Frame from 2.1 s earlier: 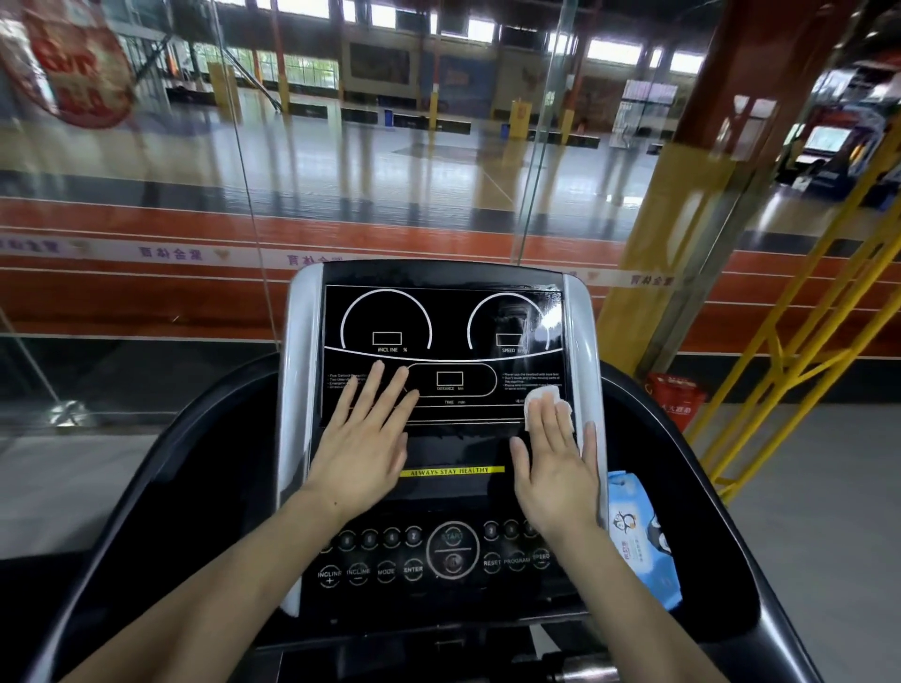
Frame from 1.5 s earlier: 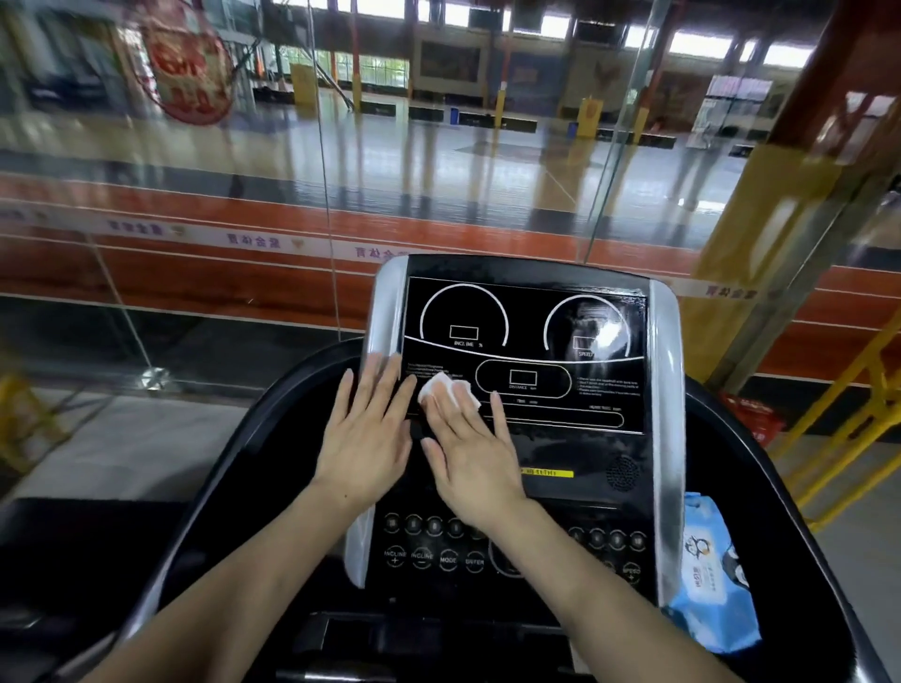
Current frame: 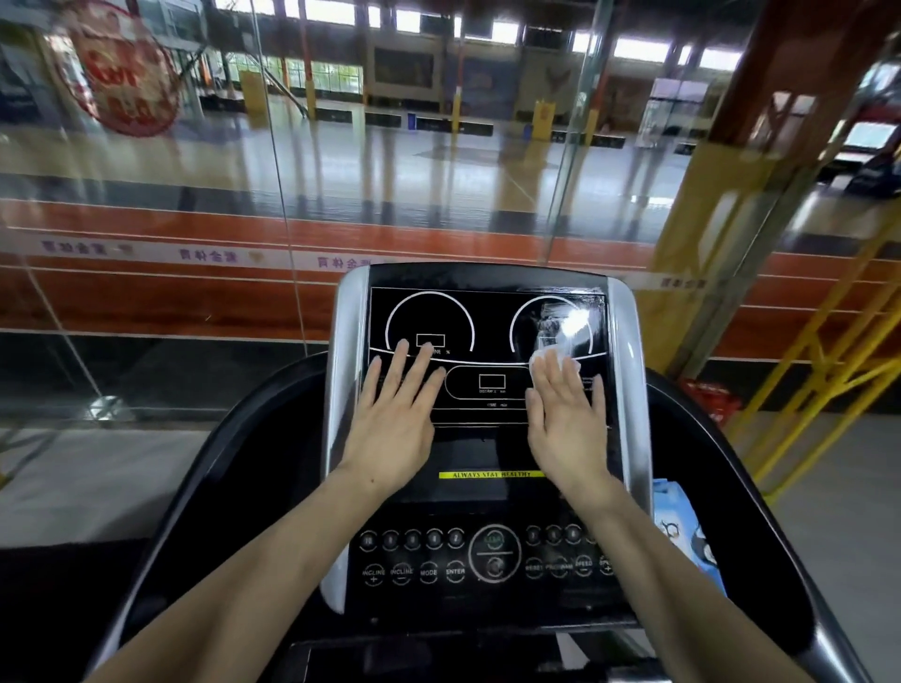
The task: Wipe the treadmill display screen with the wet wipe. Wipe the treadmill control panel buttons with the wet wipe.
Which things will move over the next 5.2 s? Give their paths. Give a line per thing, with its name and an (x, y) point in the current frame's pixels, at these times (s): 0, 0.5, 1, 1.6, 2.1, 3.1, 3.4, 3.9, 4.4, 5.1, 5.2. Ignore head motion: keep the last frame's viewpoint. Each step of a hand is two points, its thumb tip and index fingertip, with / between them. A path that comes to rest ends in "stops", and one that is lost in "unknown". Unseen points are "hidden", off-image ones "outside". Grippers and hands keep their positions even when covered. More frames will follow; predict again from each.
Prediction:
white wet wipe: (552, 362) (521, 405) (544, 476) (588, 538) (604, 567) (596, 559) (594, 594) (616, 612) (622, 604) (615, 534) (614, 549)
left hand: (421, 412)/(435, 364) (437, 431)/(449, 383) (459, 453)/(461, 416) (568, 537)/(555, 501) (575, 564)/(590, 562) (577, 554)/(553, 521) (572, 559)/(577, 548) (597, 586)/(611, 586) (603, 572)/(611, 580) (548, 564)/(548, 498) (546, 564)/(548, 498)
right hand: (536, 391)/(537, 358) (529, 424)/(518, 419) (557, 469)/(552, 470) (612, 529)/(604, 527) (630, 553)/(630, 549) (618, 526)/(630, 497) (608, 596)/(609, 545) (624, 595)/(622, 572) (626, 589)/(611, 580) (601, 598)/(607, 537) (601, 619)/(604, 554)

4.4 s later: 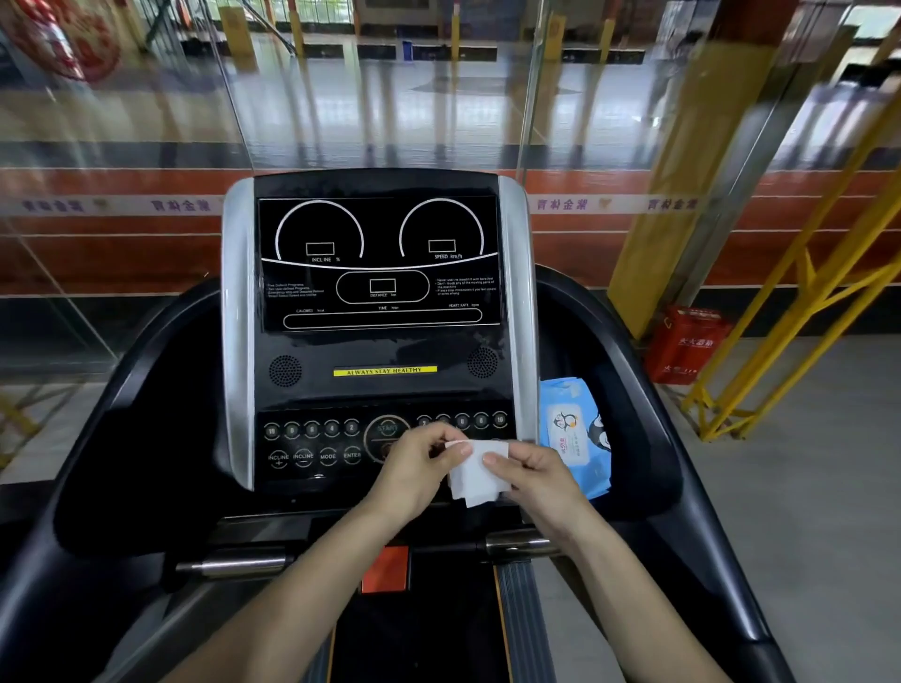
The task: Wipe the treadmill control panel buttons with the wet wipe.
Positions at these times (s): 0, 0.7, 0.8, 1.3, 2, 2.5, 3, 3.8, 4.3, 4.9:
white wet wipe: (479, 470) (499, 421) (499, 434) (495, 444) (467, 410) (452, 415) (437, 419) (417, 415) (393, 446) (370, 457)
left hand: (468, 447)/(470, 451) (426, 445)/(427, 388) (424, 445)/(426, 388) (422, 439)/(415, 387) (400, 437)/(394, 384) (396, 443)/(392, 387) (364, 445)/(361, 390) (351, 462)/(341, 406) (349, 464)/(340, 408) (324, 474)/(315, 417)
right hand: (483, 458)/(471, 451) (480, 474)/(493, 424) (480, 491)/(491, 440) (472, 504)/(486, 452) (442, 461)/(459, 409) (448, 472)/(447, 416) (443, 482)/(431, 426) (419, 469)/(411, 414) (397, 505)/(387, 447) (383, 500)/(370, 450)

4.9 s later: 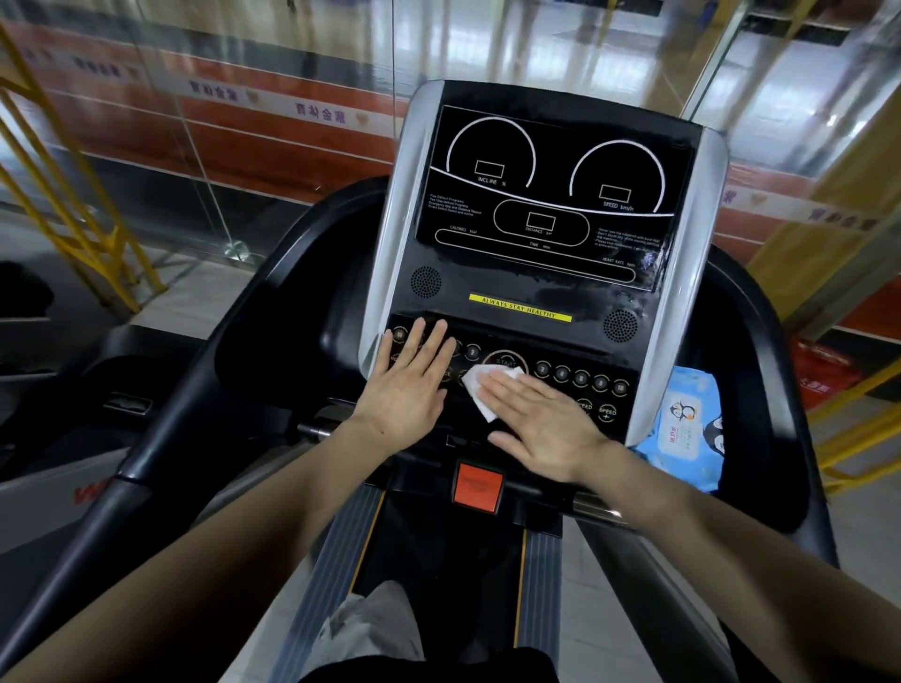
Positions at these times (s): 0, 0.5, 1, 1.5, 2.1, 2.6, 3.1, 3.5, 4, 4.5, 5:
white wet wipe: (487, 384) (486, 348) (479, 343) (469, 339) (434, 373) (420, 372) (412, 338) (395, 353) (418, 341) (426, 330) (411, 320)
left hand: (443, 386)/(447, 332) (428, 387)/(432, 335) (407, 396)/(412, 343) (396, 398)/(402, 347) (379, 383)/(378, 332) (371, 380)/(371, 329) (341, 376)/(356, 325) (340, 378)/(357, 327) (344, 378)/(359, 327) (345, 366)/(361, 310) (341, 366)/(361, 311)
right hand: (492, 426)/(486, 378) (481, 395)/(482, 346) (465, 386)/(477, 337) (450, 387)/(462, 339) (426, 422)/(433, 372) (417, 416)/(419, 367) (404, 384)/(413, 335) (382, 397)/(392, 351) (403, 380)/(419, 339) (403, 369)/(424, 328) (384, 360)/(402, 318)

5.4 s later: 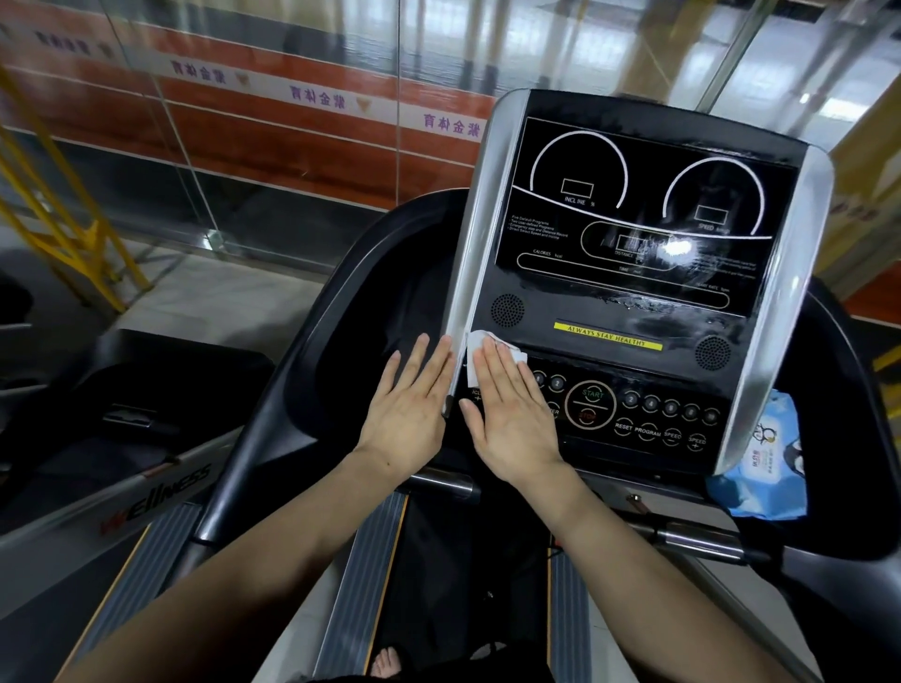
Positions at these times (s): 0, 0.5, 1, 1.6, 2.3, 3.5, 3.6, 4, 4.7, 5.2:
white wet wipe: (490, 352) (570, 375) (707, 402) (694, 410) (519, 362) (567, 384) (601, 387) (713, 407) (596, 406) (474, 387)
left hand: (434, 404)/(449, 346) (505, 413)/(522, 355) (616, 426)/(643, 367) (598, 432)/(616, 371) (426, 411)/(434, 349) (500, 424)/(521, 364) (525, 427)/(547, 366) (611, 447)/(641, 390) (518, 454)/(533, 392) (416, 447)/(428, 383)
right hand: (469, 397)/(487, 349) (549, 414)/(566, 369) (682, 443)/(705, 398) (653, 446)/(682, 407) (489, 402)/(510, 359) (551, 429)/(563, 383) (583, 432)/(598, 385) (690, 447)/(713, 406) (575, 451)/(585, 404) (464, 435)/(458, 388)

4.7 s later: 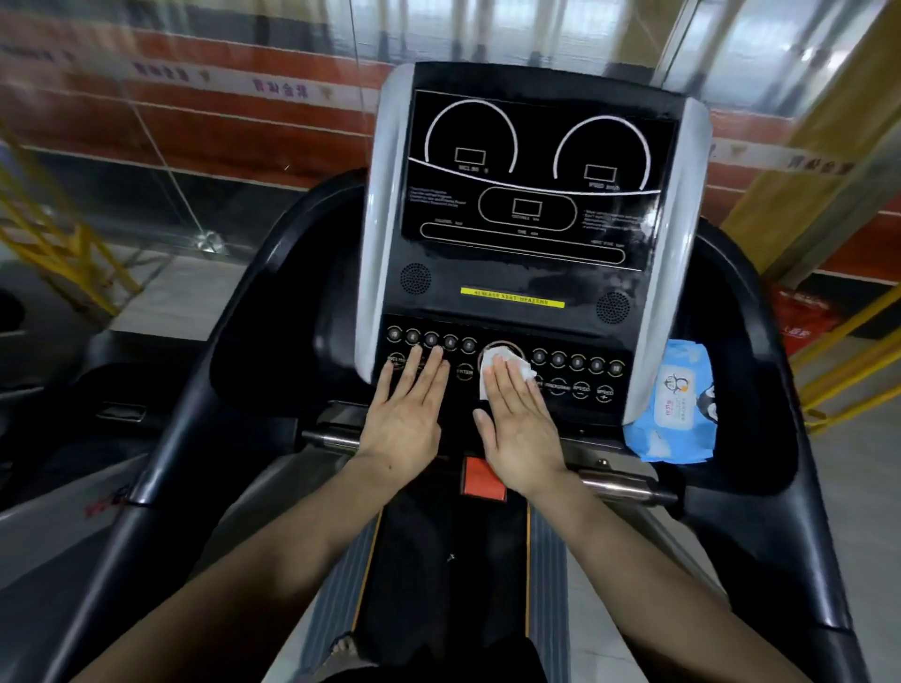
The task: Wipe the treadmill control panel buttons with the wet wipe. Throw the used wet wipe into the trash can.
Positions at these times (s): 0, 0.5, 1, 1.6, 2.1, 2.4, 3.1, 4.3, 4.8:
white wet wipe: (504, 366) (390, 355) (436, 391) (571, 405) (601, 414) (605, 433) (575, 459) (489, 451) (418, 453)
left hand: (429, 414)/(440, 356) (335, 412)/(342, 352) (371, 421)/(376, 361) (469, 419)/(481, 360) (506, 419)/(521, 362) (504, 425)/(521, 366) (553, 427)/(558, 413) (467, 428)/(469, 430) (408, 427)/(400, 433)
right hand: (483, 408)/(495, 365) (379, 399)/(378, 357) (452, 425)/(434, 390) (588, 441)/(567, 400) (647, 457)/(604, 417) (630, 468)/(606, 441) (588, 460)/(574, 446) (513, 440)/(515, 438) (436, 437)/(431, 438)

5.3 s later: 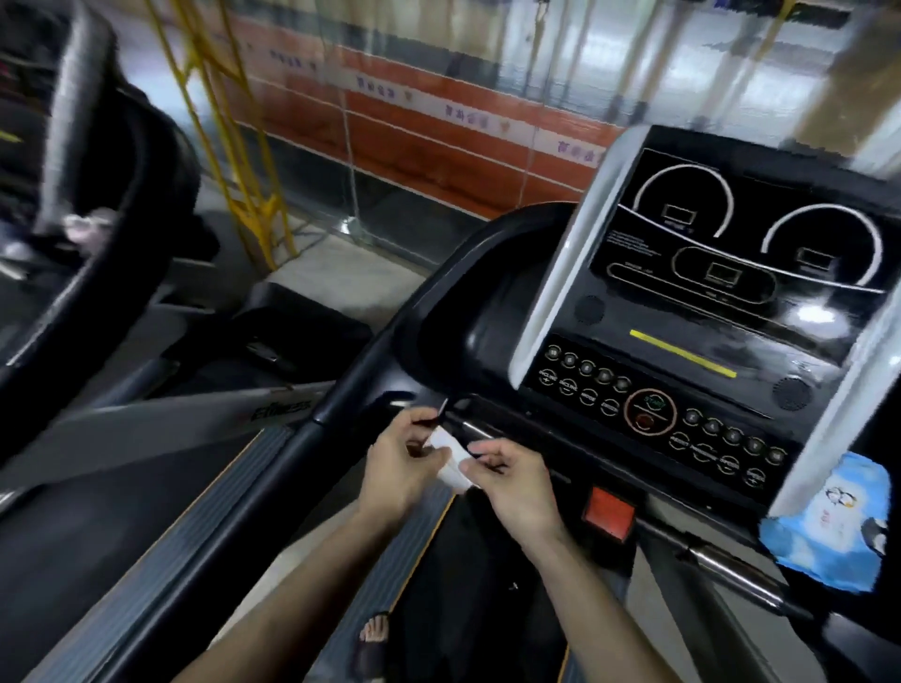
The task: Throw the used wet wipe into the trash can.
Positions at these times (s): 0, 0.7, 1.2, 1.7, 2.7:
white wet wipe: (450, 459) outside outside outside hidden
left hand: (448, 454)/(439, 417) outside outside outside outside
right hand: (460, 466)/(464, 453) outside outside outside outside

